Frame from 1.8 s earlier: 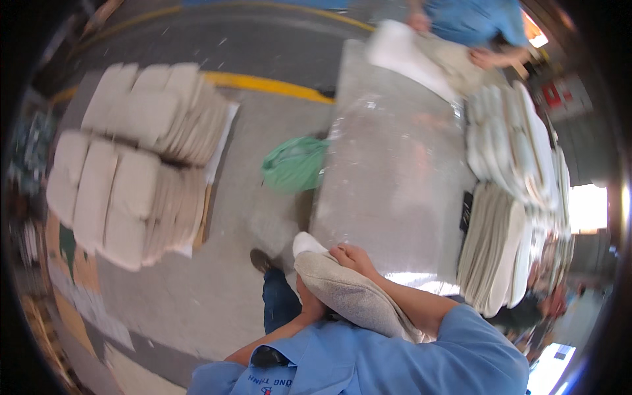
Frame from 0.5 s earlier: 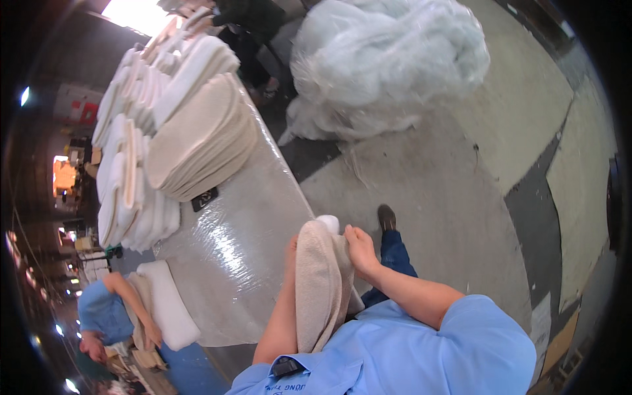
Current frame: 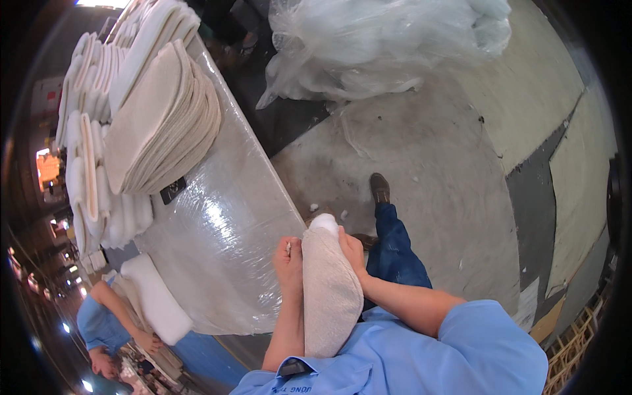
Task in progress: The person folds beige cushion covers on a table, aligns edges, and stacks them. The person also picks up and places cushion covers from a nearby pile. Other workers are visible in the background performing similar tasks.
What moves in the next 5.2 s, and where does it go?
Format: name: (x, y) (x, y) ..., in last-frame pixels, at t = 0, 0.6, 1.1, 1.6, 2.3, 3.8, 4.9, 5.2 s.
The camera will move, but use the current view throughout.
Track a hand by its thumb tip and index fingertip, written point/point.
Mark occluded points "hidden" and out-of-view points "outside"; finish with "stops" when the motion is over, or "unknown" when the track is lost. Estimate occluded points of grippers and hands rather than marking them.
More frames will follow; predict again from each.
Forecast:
beige cushion cover with white padding: (330, 288) (346, 290) (339, 287) (347, 291) (359, 284) (360, 293) (329, 291) (324, 287)
left hand: (294, 238)/(300, 245) (315, 224)/(317, 231) (313, 233)/(311, 236) (317, 234)/(315, 236) (339, 223)/(336, 223) (335, 235)/(332, 235) (326, 241)/(340, 231) (323, 238)/(338, 231)
right hand: (337, 227)/(332, 247) (335, 258)/(335, 264) (334, 213)/(336, 213) (322, 228)/(326, 224) (344, 215)/(352, 213) (350, 236)/(348, 239) (327, 238)/(328, 239) (353, 195)/(344, 207)

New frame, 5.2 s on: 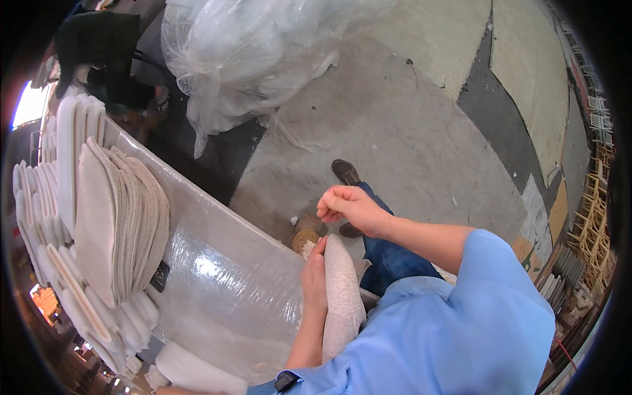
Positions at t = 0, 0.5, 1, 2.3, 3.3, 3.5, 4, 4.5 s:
beige cushion cover with white padding: (342, 298) (345, 297) (331, 321) (371, 341) hidden hidden (333, 325) (301, 314)
left hand: (316, 255)/(327, 240) (317, 245)/(305, 227) (315, 339)/(313, 324) (381, 337)/(372, 354) (355, 257)/(343, 271) (365, 291)/(357, 309) (397, 314)/(385, 339) (386, 326)/(374, 352)
right hand: (324, 202)/(321, 217) (321, 208)/(313, 233) (304, 229)/(304, 245) unknown

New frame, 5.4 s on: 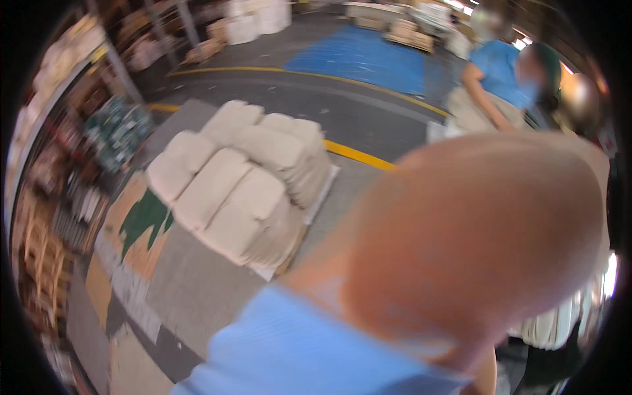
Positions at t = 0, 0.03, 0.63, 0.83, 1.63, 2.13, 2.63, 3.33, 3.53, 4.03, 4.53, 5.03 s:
beige cushion cover with white padding: (448, 289) (447, 289) (439, 287) (438, 291) (426, 299) (421, 306) (419, 312) (473, 241) (445, 264) (443, 281) stops
left hand: (555, 212)/(554, 203) (553, 205)/(551, 196) (383, 303)/(386, 304) (391, 304)/(396, 295) (362, 283)/(363, 281) (388, 262)/(381, 271) (383, 307)/(384, 302) (483, 232)/(482, 234) (453, 267)/(449, 272) (461, 316)/(458, 318) (443, 319)/(452, 317) (440, 325)/(449, 318)
right hand: (461, 294)/(470, 273) (460, 293)/(468, 273) (466, 300)/(464, 280) (465, 309)/(461, 290) (456, 306)/(448, 291) (394, 269)/(393, 267) (407, 280)/(410, 283) (508, 252)/(502, 243) (462, 282)/(459, 275) (429, 312)/(428, 306) (430, 316)/(431, 311) (431, 319)/(432, 308)

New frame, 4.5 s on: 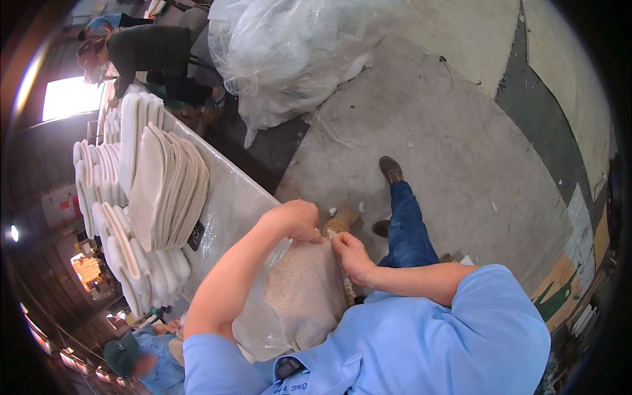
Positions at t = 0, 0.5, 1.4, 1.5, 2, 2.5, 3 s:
beige cushion cover with white padding: (308, 291) (309, 293) (331, 282) (332, 280) (357, 269) (373, 265) (377, 266)
left hand: (318, 241)/(302, 234) (323, 234)/(308, 237) (347, 218)/(336, 229) (342, 214)/(334, 228) (331, 210)/(330, 221) (352, 206)/(352, 215) (349, 203)/(352, 211)
right hand: (332, 238)/(331, 246) (330, 229)/(326, 240) (355, 207)/(340, 226) (352, 203)/(343, 224) (338, 199)/(342, 215) (362, 192)/(362, 208) (352, 211)/(356, 219)

